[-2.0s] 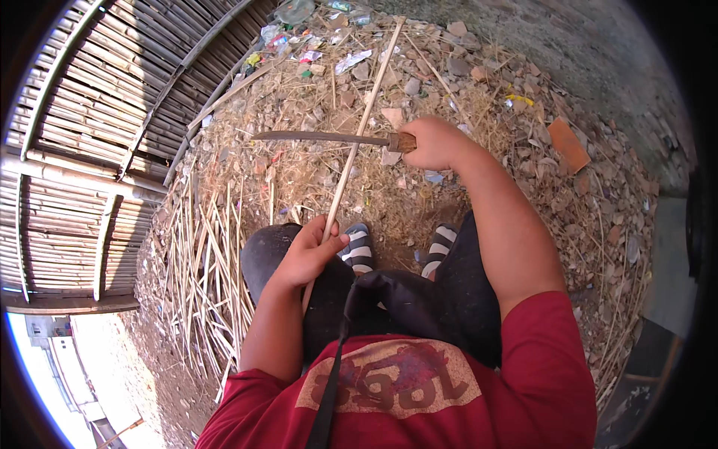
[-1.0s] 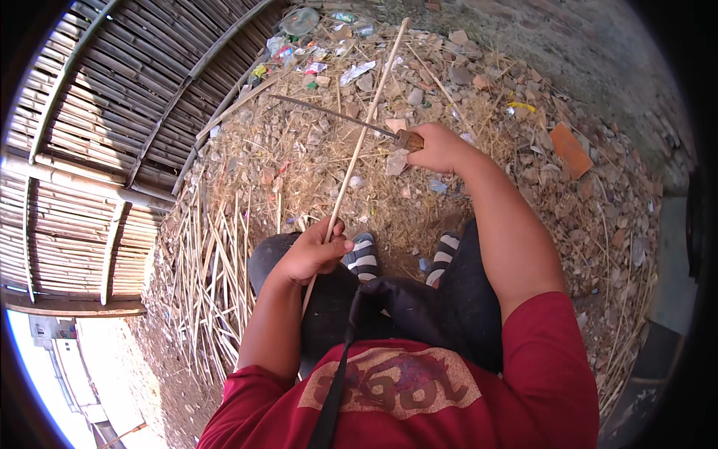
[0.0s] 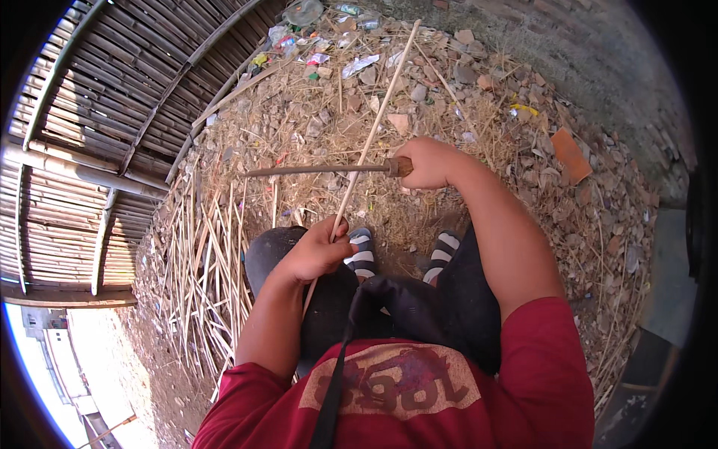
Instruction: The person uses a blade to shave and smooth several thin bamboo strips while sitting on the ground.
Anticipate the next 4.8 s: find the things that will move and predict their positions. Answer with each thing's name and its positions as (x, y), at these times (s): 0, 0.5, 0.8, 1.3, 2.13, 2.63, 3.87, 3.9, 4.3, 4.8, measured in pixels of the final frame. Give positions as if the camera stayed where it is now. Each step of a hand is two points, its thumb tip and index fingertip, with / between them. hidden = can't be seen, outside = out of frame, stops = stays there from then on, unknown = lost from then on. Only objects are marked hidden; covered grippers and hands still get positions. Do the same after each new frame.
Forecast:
machete with wooden handle: (334, 168) (325, 166) (347, 128) (329, 177) (344, 130) (327, 162) (359, 113) (369, 101) (367, 103) (335, 153)
right hand: (408, 175)/(408, 166) (399, 188)/(397, 180) (409, 172)/(409, 166) (404, 180)/(403, 171) (411, 171)/(412, 163) (403, 180)/(404, 169) (422, 161)/(421, 153) (423, 157)/(423, 151) (424, 160)/(423, 153) (410, 177)/(411, 166)

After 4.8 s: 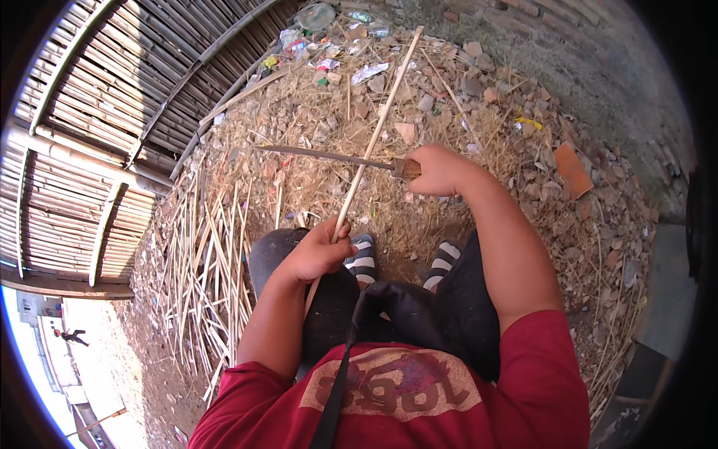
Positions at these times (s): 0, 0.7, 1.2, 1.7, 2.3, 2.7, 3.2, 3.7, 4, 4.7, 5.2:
machete with wooden handle: (344, 158) (351, 157) (378, 120) (381, 118) (369, 133) (354, 131) (379, 115) (332, 165) (339, 153) (336, 164) (339, 155)
thin bamboo strip: (361, 169) (370, 169) (373, 179) (375, 135) (382, 153) (376, 147) (379, 152) (370, 151) (376, 151) stops
left hand: (357, 251)/(344, 236) (360, 255)/(347, 240) (363, 254)/(352, 241) (355, 218)/(339, 218) (347, 208)/(340, 223) (341, 206)/(342, 224) (341, 205)/(343, 224) (339, 206)/(340, 225) (340, 207)/(342, 227) (341, 207)/(341, 225) (338, 200)/(337, 224)
right hand: (417, 186)/(418, 175) (427, 178)/(427, 167) (434, 169)/(434, 161) (444, 164)/(445, 156) (419, 178)/(421, 167) (411, 177)/(417, 169) (419, 172)/(424, 166) (410, 183)/(413, 173) (416, 178)/(417, 170) (413, 183)/(415, 174) (415, 178)/(412, 169)

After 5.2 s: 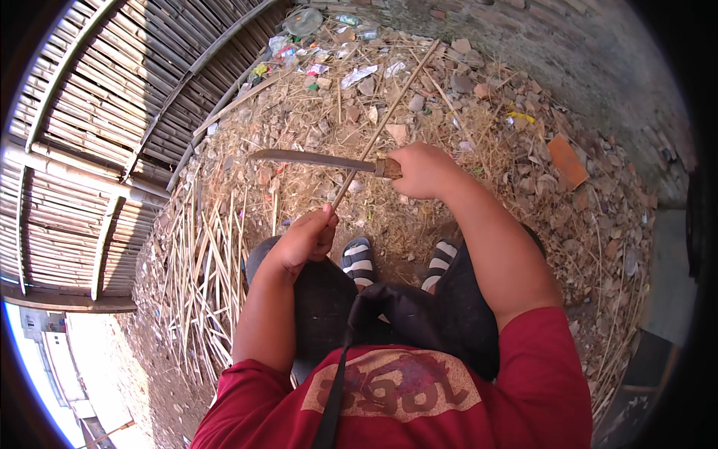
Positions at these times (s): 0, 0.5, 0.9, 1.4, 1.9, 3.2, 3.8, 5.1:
machete with wooden handle: (329, 161) (353, 155) (363, 127) (343, 130) (328, 164) (366, 106) (385, 74) (406, 63)
thin bamboo strip: (366, 153) (371, 164) (366, 165) (355, 150) (364, 147) (363, 157) (346, 145) (258, 41)
left hand: (330, 206)/(330, 229) (339, 213)/(333, 235) (340, 216)/(336, 235) (327, 214)/(324, 234) (331, 220)/(329, 236) (332, 227)/(327, 236) (284, 199)/(270, 208) (373, 105)/(380, 97)
right hand: (405, 179)/(403, 170) (418, 174)/(418, 167) (420, 167)/(419, 161) (406, 174)/(407, 164) (407, 173)/(405, 162) (422, 156)/(416, 143) (431, 135)/(438, 120) (412, 148)/(417, 147)

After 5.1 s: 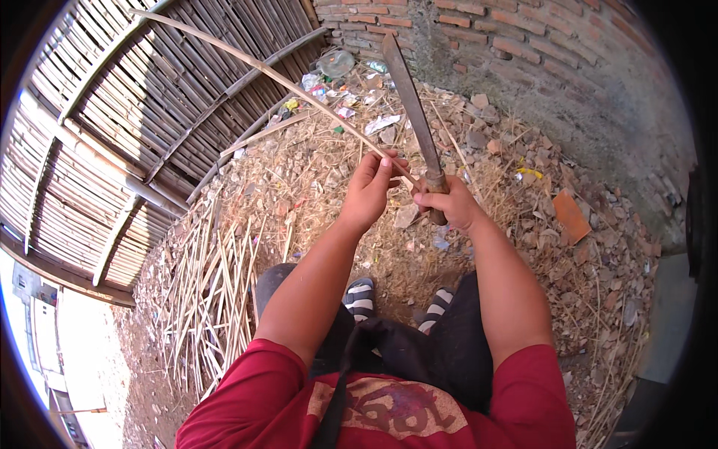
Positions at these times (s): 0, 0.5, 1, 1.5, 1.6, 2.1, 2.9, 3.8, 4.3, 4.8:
machete with wooden handle: (418, 121) (470, 103) (490, 97) (305, 238) (306, 258) (336, 206) (341, 208) (316, 259) (331, 223) (333, 216)
thin bamboo strip: (294, 88) (300, 96) (286, 96) (331, 216) (328, 229) (327, 238) (338, 238) (344, 236) (336, 237) (332, 238)
left hand: (386, 158)/(393, 151) (332, 128)/(335, 126) (274, 155)/(286, 169) (267, 311)/(264, 323) (267, 326)/(263, 337) (266, 331)/(261, 342) (261, 334)/(256, 343) (261, 337)/(260, 344) (259, 331)/(261, 347) (259, 332)/(257, 343)
right hand: (417, 199)/(421, 199) (444, 166)/(446, 165) (480, 147)/(471, 159) (366, 257)/(369, 244) (369, 265)/(367, 253) (382, 248)/(381, 240) (390, 241)/(391, 233) (385, 262)/(383, 255) (383, 250)/(384, 243) (387, 249)/(386, 242)

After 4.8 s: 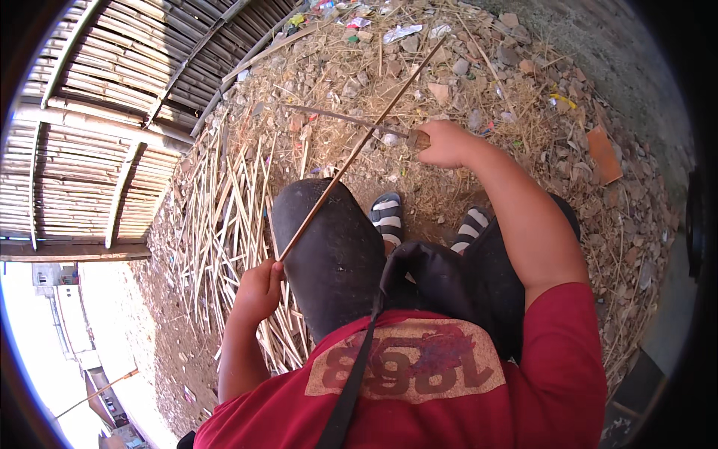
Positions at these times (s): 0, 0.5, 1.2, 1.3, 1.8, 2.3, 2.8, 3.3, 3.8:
machete with wooden handle: (359, 121) (345, 168) (350, 143) (343, 171) (345, 163) (352, 146) (335, 173) (354, 158) (365, 120)
thin bamboo strip: (359, 147) (371, 140) (367, 136) (371, 138) (369, 140) (364, 143) (372, 140) (374, 152) (376, 152)
right hand: (423, 158)/(422, 151) (422, 170)/(419, 160) (425, 165)/(419, 154) (424, 170)/(417, 157) (421, 172)/(416, 163) (423, 169)/(422, 160) (411, 181)/(409, 170) (422, 178)/(422, 169) (425, 159)/(424, 152)

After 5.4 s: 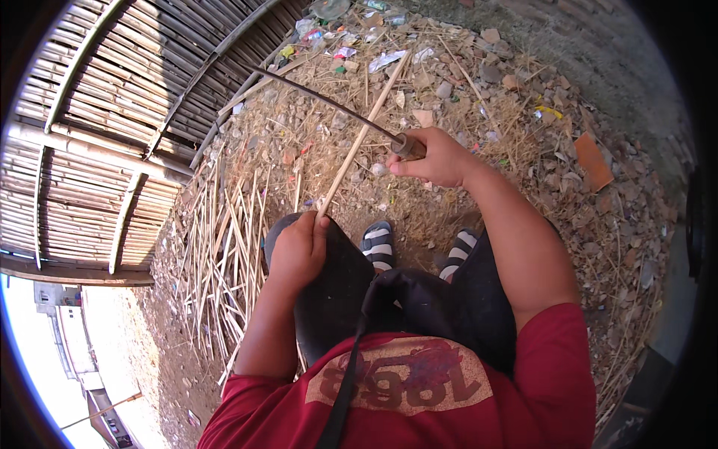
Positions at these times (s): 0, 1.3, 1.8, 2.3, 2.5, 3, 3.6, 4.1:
machete with wooden handle: (342, 108) (321, 162) (342, 157) (350, 130) (326, 201) (351, 134) (325, 161) (334, 166)
thin bamboo strip: (355, 148) (345, 156) (353, 159) (347, 153) (354, 165) (352, 160) (345, 154) (354, 159)
right hand: (394, 171)/(397, 162) (394, 182)/(390, 172) (405, 176)/(407, 169) (399, 174)/(407, 166) (399, 193)/(400, 185) (410, 169)/(411, 164) (398, 181)/(399, 171) (400, 185)/(406, 175)

